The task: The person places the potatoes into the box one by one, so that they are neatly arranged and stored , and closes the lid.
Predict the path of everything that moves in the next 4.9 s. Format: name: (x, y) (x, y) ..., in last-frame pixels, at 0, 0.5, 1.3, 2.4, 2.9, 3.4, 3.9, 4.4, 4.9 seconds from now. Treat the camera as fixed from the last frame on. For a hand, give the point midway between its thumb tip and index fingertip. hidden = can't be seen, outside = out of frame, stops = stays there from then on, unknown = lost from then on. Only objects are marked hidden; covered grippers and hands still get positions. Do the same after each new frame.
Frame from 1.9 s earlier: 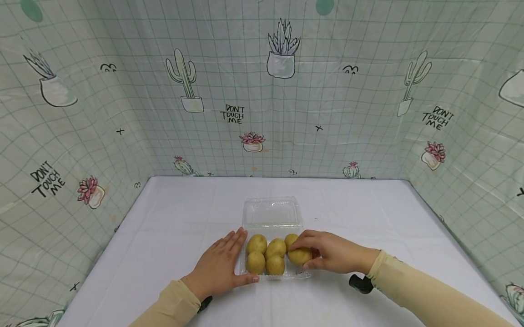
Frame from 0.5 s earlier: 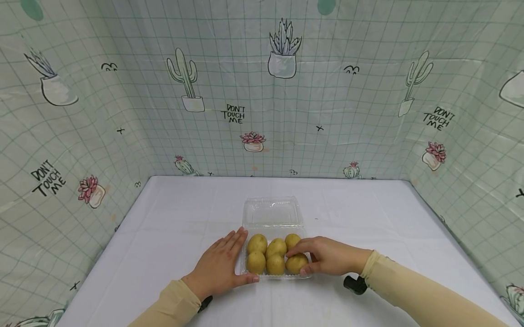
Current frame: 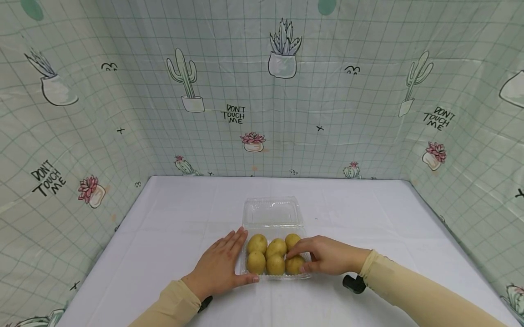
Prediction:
clear plastic hinged box lid: (273, 213) (273, 213) (273, 213) (273, 213) (272, 212) (272, 207) (273, 202) (275, 204) (276, 208)
right hand: (294, 263) (295, 263) (297, 252) (298, 229) (296, 228) (296, 225) (297, 222) (297, 216) (298, 216)

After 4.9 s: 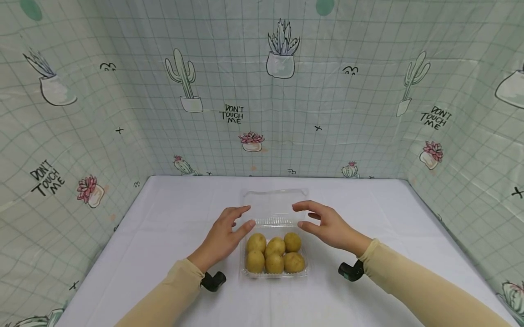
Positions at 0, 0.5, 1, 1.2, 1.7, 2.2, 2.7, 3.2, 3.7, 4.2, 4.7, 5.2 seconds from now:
clear plastic hinged box lid: (274, 207) (275, 211) (275, 215) (275, 216) (275, 215) (275, 217) (275, 224) (274, 235) (274, 245) stops
left hand: (255, 213) (252, 214) (249, 219) (249, 221) (247, 212) (248, 215) (248, 222) (248, 235) (248, 246) (248, 250) stops
right hand: (296, 215) (300, 216) (304, 219) (304, 219) (310, 218) (310, 214) (309, 220) (307, 233) (306, 243) (306, 249) stops

